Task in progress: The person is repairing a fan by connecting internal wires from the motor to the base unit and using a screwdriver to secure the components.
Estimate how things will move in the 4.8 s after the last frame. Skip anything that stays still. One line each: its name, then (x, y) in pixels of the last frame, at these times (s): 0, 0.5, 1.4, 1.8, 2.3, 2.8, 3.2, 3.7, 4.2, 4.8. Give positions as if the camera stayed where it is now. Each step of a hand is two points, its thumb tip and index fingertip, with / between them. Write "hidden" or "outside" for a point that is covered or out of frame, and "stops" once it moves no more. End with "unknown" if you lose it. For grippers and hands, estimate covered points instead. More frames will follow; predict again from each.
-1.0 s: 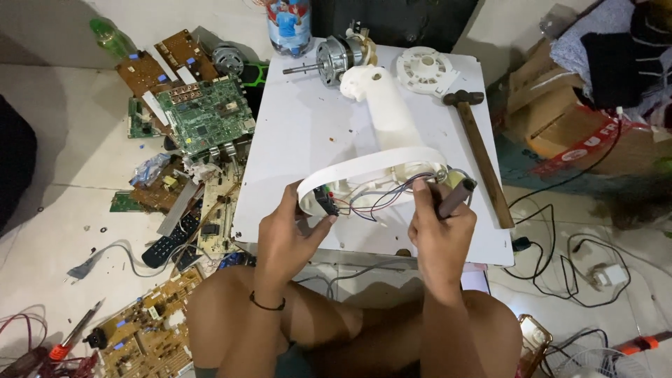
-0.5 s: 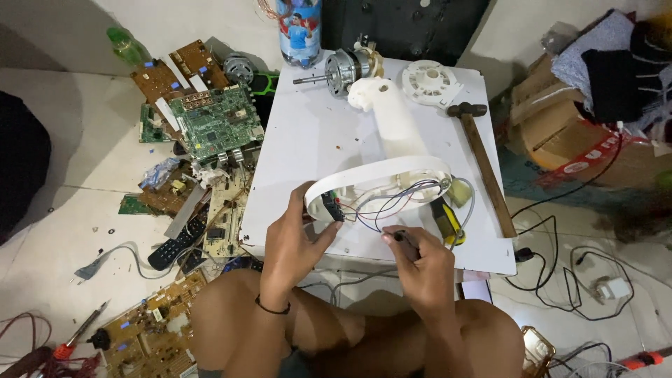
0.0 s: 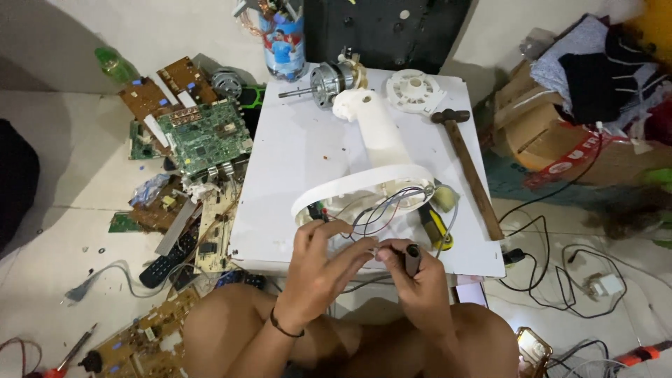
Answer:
brown-handled screwdriver: (413, 259) (423, 257) (422, 251) (421, 251) (423, 264) (418, 273) (408, 273) (415, 273) (421, 271) (399, 255)
left hand: (371, 256)/(370, 239) (358, 247)/(370, 246) (368, 247)/(371, 241) (368, 245)/(370, 242) (367, 250)/(368, 245) (364, 249)/(365, 245) (356, 246)/(365, 245) (352, 249)/(363, 249) (352, 251)/(362, 247) (317, 231)/(280, 199)

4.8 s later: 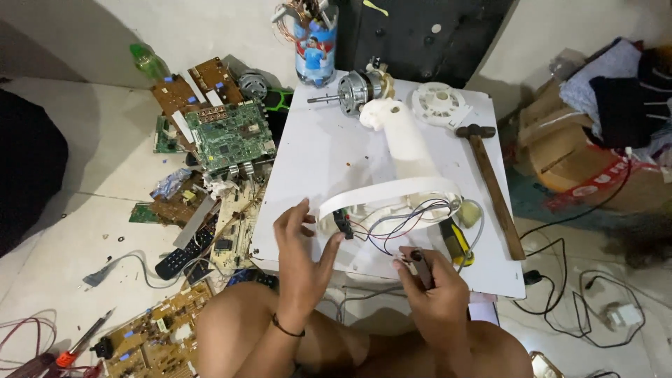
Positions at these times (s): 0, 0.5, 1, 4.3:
white plastic fan stand: (405, 173) (407, 172) (403, 169) (367, 162)
brown-handled screwdriver: (421, 267) (401, 259) (371, 235) (371, 239)
bundle of coloured fan wires: (397, 224) (400, 219) (391, 207) (374, 201)
left hand: (340, 235)/(305, 200) (347, 237)/(324, 200) (349, 241)/(325, 201) (316, 323)/(328, 309)
right hand: (398, 265)/(404, 252) (384, 262)/(383, 251) (383, 247)/(381, 228) outside

